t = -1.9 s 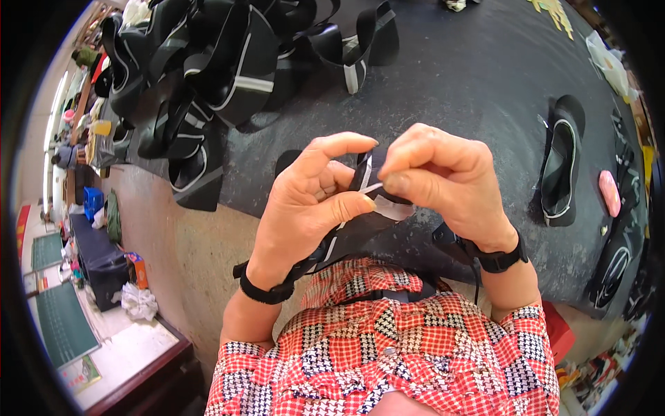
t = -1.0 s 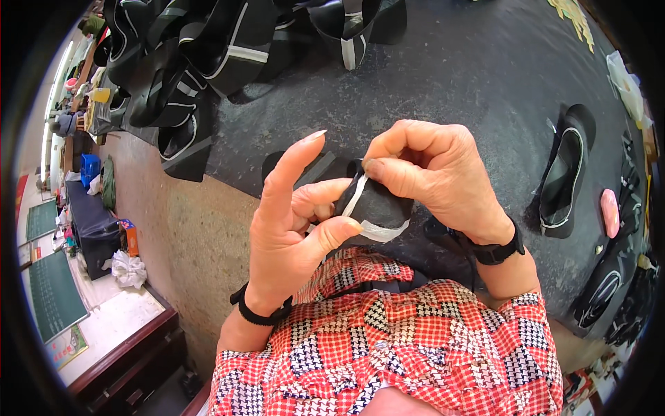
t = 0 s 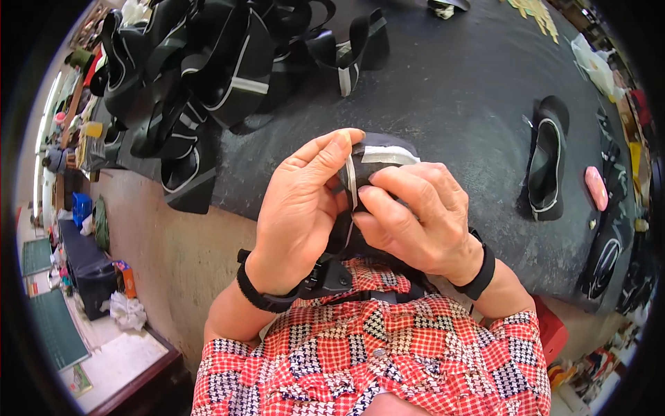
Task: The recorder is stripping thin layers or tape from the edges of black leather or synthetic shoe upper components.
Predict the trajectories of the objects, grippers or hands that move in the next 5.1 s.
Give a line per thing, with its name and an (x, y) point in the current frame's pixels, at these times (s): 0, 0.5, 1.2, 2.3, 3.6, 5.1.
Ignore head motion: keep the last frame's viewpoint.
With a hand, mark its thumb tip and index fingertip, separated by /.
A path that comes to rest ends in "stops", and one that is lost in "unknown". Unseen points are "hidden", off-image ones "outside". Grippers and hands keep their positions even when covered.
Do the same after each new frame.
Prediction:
black shoe upper with white tape: (372, 179) (360, 184) (345, 170) (345, 183) (355, 172) (413, 164)
left hand: (336, 138)/(358, 133) (338, 149)/(352, 136) (317, 130)/(322, 113) (321, 160)/(301, 122) (345, 183)/(337, 118) (403, 188)/(399, 109)
right hand: (368, 208)/(372, 193) (364, 216)/(360, 197) (420, 168)/(427, 146) (362, 187)/(338, 160) (378, 174)/(383, 169) (422, 111)/(402, 110)

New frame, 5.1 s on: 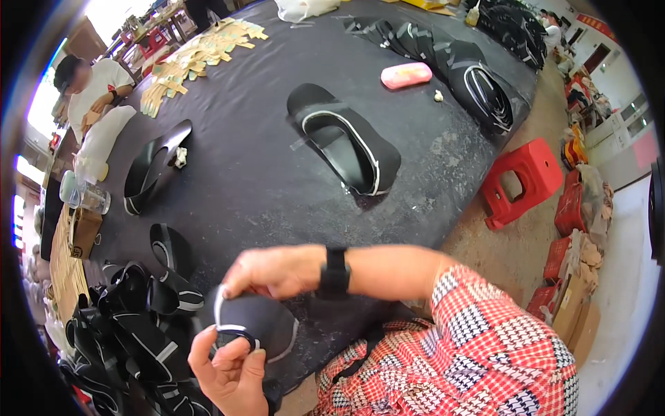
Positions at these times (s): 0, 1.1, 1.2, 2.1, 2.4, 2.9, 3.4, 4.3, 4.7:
black shoe upper with white tape: (253, 324) (346, 136) (356, 148) (507, 118) (488, 108) (498, 115) (509, 118) (497, 117) (494, 108)
small stack of black shoe uppers: (344, 140) (344, 140) (358, 159) (509, 127) hidden hidden hidden hidden hidden
left hand: (257, 352)/(205, 324) (384, 195)/(386, 183) (405, 213)/(410, 210) (508, 190)/(513, 183) (502, 162)/(505, 153) (511, 171)/(520, 164) (514, 174)/(519, 144) (515, 166)/(509, 158) (521, 171)/(518, 152)
right hand: (222, 290)/(219, 296) (386, 127)/(399, 114) (376, 139)/(386, 127) (510, 105)/(525, 87) (499, 91)/(497, 85) (504, 113)/(508, 101) (531, 106)/(523, 97) (506, 109)/(505, 92) (502, 135)/(504, 133)

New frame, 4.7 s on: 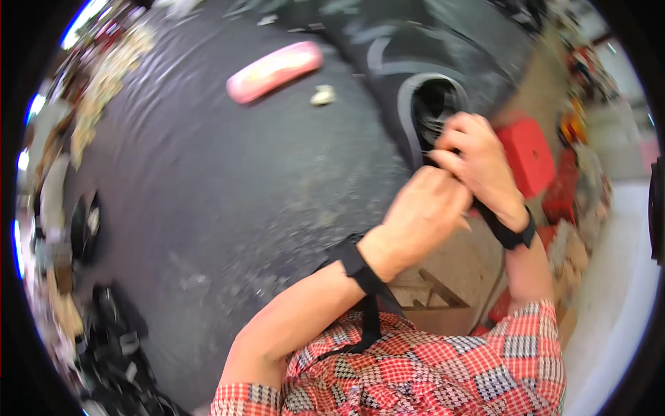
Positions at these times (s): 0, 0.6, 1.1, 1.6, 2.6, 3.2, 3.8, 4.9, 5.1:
black shoe upper with white tape: (431, 109) (429, 145) stops
black shoe upper with white tape: (117, 317) (117, 317) (122, 331) (139, 387) (144, 368) (137, 382) (137, 371) (130, 351) (130, 359)
right hand: (442, 158)/(450, 152) (189, 309)/(184, 305) (146, 346)/(141, 341) (153, 379)/(135, 362) (147, 364)/(156, 368) (145, 393)/(149, 391) (142, 367)/(133, 365) (165, 381)/(162, 379) (122, 351)/(128, 343)

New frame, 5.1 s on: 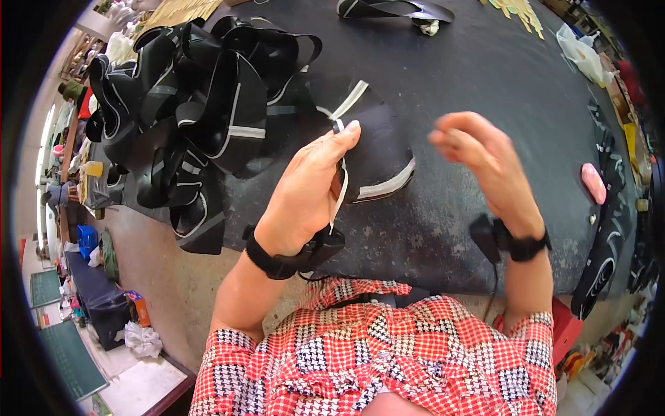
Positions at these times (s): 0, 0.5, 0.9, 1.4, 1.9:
black shoe upper with white tape: (366, 144) (318, 164) (341, 162) (329, 161) (331, 160)
left hand: (344, 120)/(371, 124) (332, 201)/(332, 166) (357, 216)/(355, 186) (363, 214)/(355, 182) (365, 211)/(360, 182)
right hand: (437, 145)/(430, 146) (356, 152)/(330, 156) (385, 200)/(390, 172) (380, 191)/(387, 193) (381, 189)/(384, 202)

